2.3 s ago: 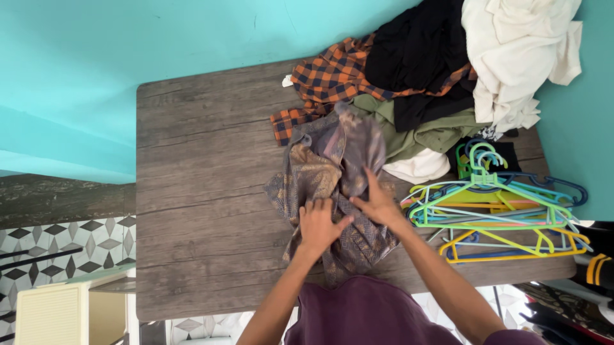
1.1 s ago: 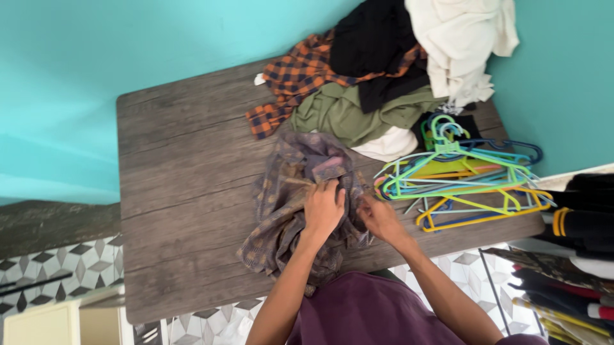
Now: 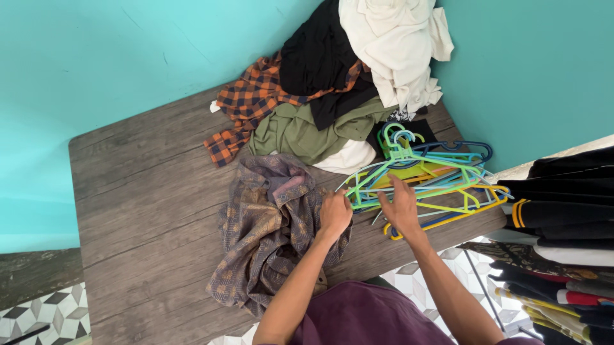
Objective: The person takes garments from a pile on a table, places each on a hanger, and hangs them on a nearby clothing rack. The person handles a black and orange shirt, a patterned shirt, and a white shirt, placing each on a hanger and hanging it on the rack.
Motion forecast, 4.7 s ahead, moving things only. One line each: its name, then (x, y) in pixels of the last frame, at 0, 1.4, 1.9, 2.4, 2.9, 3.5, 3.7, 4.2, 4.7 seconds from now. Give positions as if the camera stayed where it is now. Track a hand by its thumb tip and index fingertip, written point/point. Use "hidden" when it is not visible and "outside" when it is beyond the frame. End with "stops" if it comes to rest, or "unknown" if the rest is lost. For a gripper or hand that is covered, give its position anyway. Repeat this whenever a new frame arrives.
purple patterned shirt: (273, 225) (273, 225) (273, 225) (289, 225) (290, 227) (282, 227) (279, 230) (281, 235) (287, 220)
light green plastic hanger: (405, 168) (298, 175) (298, 188) (320, 178) (316, 184) (306, 191) (301, 193) (287, 191) (312, 185)
left hand: (345, 200)/(345, 193) (273, 211)/(266, 197) (271, 218)/(271, 211) (264, 185)/(260, 172) (265, 180)/(256, 185) (230, 183)/(227, 179) (232, 185)/(229, 179) (253, 206)/(251, 195) (252, 219)/(255, 207)
right hand: (380, 192)/(389, 173) (309, 190)/(298, 180) (308, 184)/(307, 174) (327, 167)/(327, 162) (325, 172)/(324, 169) (316, 184)/(313, 179) (307, 190)/(304, 184) (280, 197)/(283, 169) (301, 196)/(297, 192)

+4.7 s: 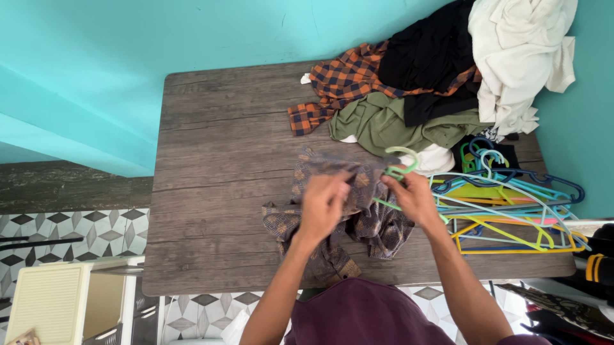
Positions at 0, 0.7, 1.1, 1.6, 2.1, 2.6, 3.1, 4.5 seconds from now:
purple patterned shirt: (345, 203) (353, 196) (348, 190) (349, 189) (345, 177) (344, 174) (336, 187) (320, 196)
light green plastic hanger: (393, 174) (450, 165) (462, 162) (462, 162) (456, 158) (472, 153) (459, 155) (347, 136)
left hand: (345, 186)/(350, 176) (313, 176)/(310, 170) (295, 172)/(303, 153) (298, 184)/(295, 167) (273, 156)/(268, 152) (277, 160)/(273, 156) (270, 177)/(255, 162) (310, 156)/(311, 130)
right hand: (385, 180)/(382, 176) (434, 170)/(431, 164) (447, 166)/(445, 164) (446, 163)/(445, 162) (443, 160)/(443, 156) (457, 154)/(456, 151) (444, 159)/(446, 156) (421, 157)/(434, 141)

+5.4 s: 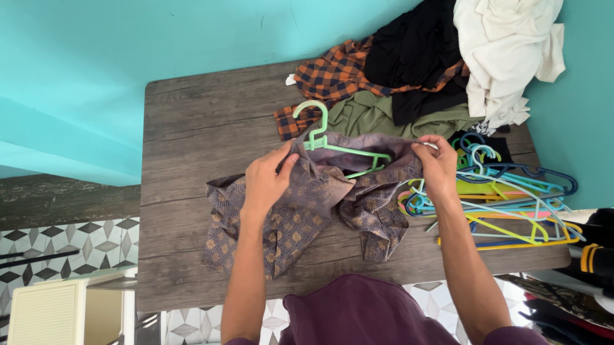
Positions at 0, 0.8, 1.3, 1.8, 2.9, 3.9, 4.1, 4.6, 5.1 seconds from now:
purple patterned shirt: (309, 199) (306, 216) (307, 220) (308, 220) (289, 216) stops
light green plastic hanger: (321, 146) (314, 161) (327, 171) (330, 172) stops
left hand: (297, 156)/(291, 140) (292, 174)/(295, 166) (300, 182)/(300, 167) (319, 203)/(303, 181) (333, 193)/(334, 183) (343, 192)/(341, 187) stops
right hand: (414, 145)/(418, 139) (368, 180)/(380, 150) (362, 183)/(373, 170) (360, 180)/(370, 174) (359, 193)/(349, 174) (348, 195)/(355, 183) (349, 195)/(355, 182) (351, 193)/(358, 180) (346, 198)/(359, 185)

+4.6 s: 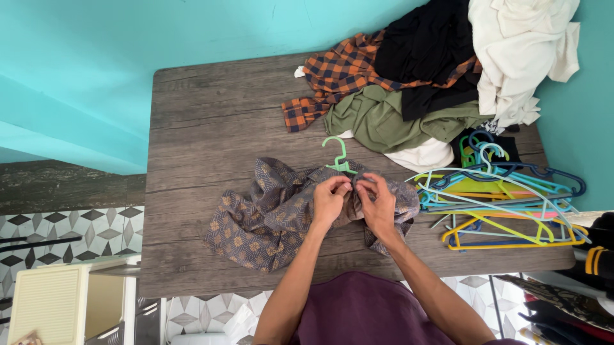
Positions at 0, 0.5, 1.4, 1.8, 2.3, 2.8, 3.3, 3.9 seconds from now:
right hand: (358, 186)/(366, 173) (353, 191)/(366, 179) (351, 194)/(360, 184) (352, 194)/(361, 181) (351, 196)/(364, 188) (353, 194)/(353, 181) (354, 194)/(354, 187) (353, 195)/(351, 192)

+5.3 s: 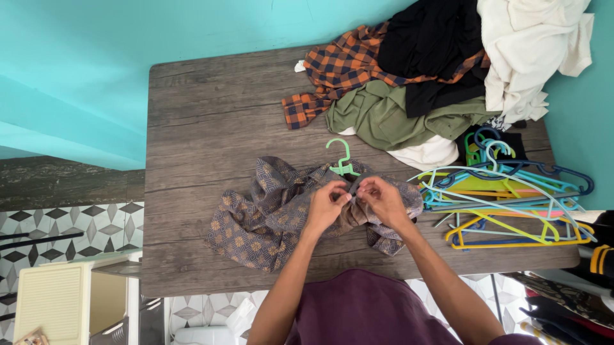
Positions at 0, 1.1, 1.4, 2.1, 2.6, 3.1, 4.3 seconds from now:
purple patterned shirt: (297, 209) (323, 200) (324, 194) (319, 152) (293, 161) (299, 162) (315, 184)
light green plastic hanger: (343, 169) (350, 144) (347, 138) (272, 103) (247, 114) (246, 123) (266, 161)
left hand: (347, 197)/(344, 184) (318, 181)/(312, 157) (315, 173)/(316, 164) (269, 154)/(269, 144) (251, 158)/(253, 151) (251, 163)/(252, 157) (274, 196)/(273, 192)
right hand: (360, 195)/(361, 186) (396, 154)/(397, 141) (403, 152)/(414, 135) (360, 188)/(368, 180) (298, 229)/(334, 189) (332, 212)/(334, 188) (338, 216)/(347, 186)

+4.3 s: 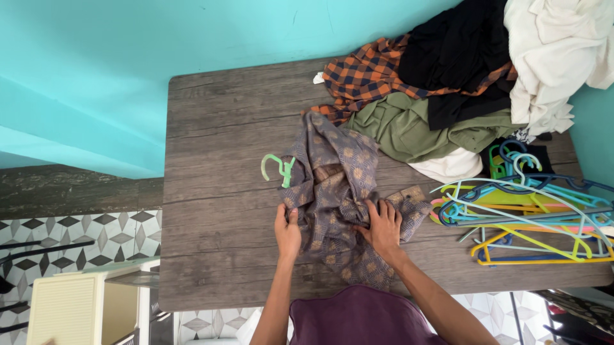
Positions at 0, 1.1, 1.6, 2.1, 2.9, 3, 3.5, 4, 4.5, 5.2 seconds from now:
purple patterned shirt: (336, 196) (399, 182) (453, 195) (477, 222) (547, 303) (560, 314) outside outside outside outside
light green plastic hanger: (287, 172) (313, 164) (363, 171) (395, 182) (478, 228) (496, 236) outside outside outside outside
left hand: (295, 209)/(294, 204) (327, 213)/(327, 201) (376, 223)/(376, 212) (399, 237)/(400, 226) (449, 279)/(452, 263) (460, 282)/(464, 267) (582, 337)/(586, 324) outside outside outside
right hand: (358, 228)/(368, 198) (450, 215)/(466, 198) (505, 238)/(526, 222) (522, 270)/(549, 250) outside outside outside outside outside outside

